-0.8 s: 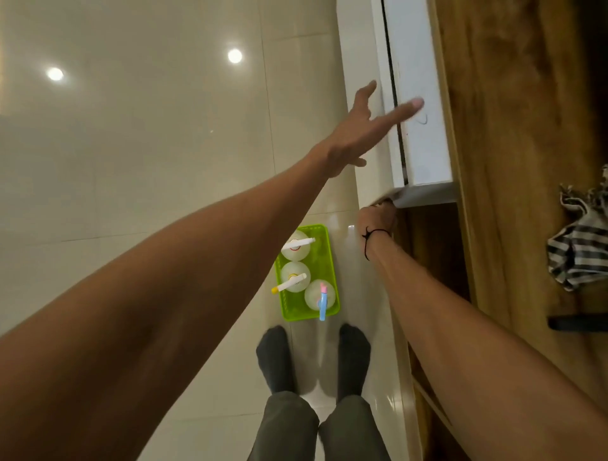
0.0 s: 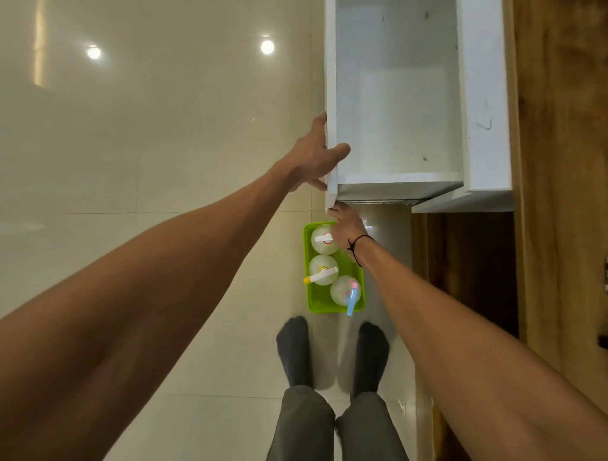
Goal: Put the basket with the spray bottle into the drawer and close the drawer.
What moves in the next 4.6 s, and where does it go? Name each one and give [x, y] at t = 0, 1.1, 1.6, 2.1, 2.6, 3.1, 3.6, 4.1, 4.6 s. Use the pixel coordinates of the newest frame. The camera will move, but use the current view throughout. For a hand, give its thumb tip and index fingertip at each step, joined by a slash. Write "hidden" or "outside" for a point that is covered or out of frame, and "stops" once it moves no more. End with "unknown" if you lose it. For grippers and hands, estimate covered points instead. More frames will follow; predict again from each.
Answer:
white drawer: [394, 95] [358, 82] [345, 91] stops
green basket with spray bottles: [334, 267] [334, 267] [334, 267] [334, 267] [336, 269] [352, 301] [434, 267] outside outside
left hand: [343, 149]/[326, 118] [262, 155]/[259, 140] [276, 234]/[282, 236] [303, 257]/[300, 249] [310, 262]/[308, 257] [307, 284]/[305, 276] [308, 236]/[308, 219] [306, 48]/[307, 59] [325, 52]/[321, 56]
right hand: [340, 233]/[330, 205] [282, 226]/[269, 201] [325, 215]/[320, 215] [361, 254]/[367, 247] [361, 268]/[362, 253] [391, 288]/[386, 269] [449, 242]/[441, 214] [460, 66]/[443, 53] [410, 60]/[405, 57]

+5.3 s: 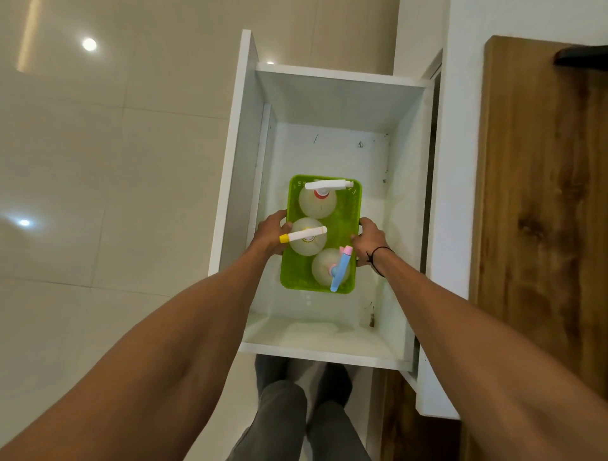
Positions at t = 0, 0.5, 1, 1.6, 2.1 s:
white drawer: [323, 214] [323, 214] [323, 212] [343, 214] [383, 216]
green basket with spray bottles: [321, 234] [321, 254] stops
left hand: [291, 223]/[289, 215] [277, 201]/[280, 207] [222, 247]/[207, 228] [267, 299]/[255, 255] [378, 314]/[388, 298]
right hand: [356, 236]/[352, 227] [372, 224]/[377, 208] [254, 239]/[232, 206] [265, 267]/[252, 235] [368, 279]/[367, 251]

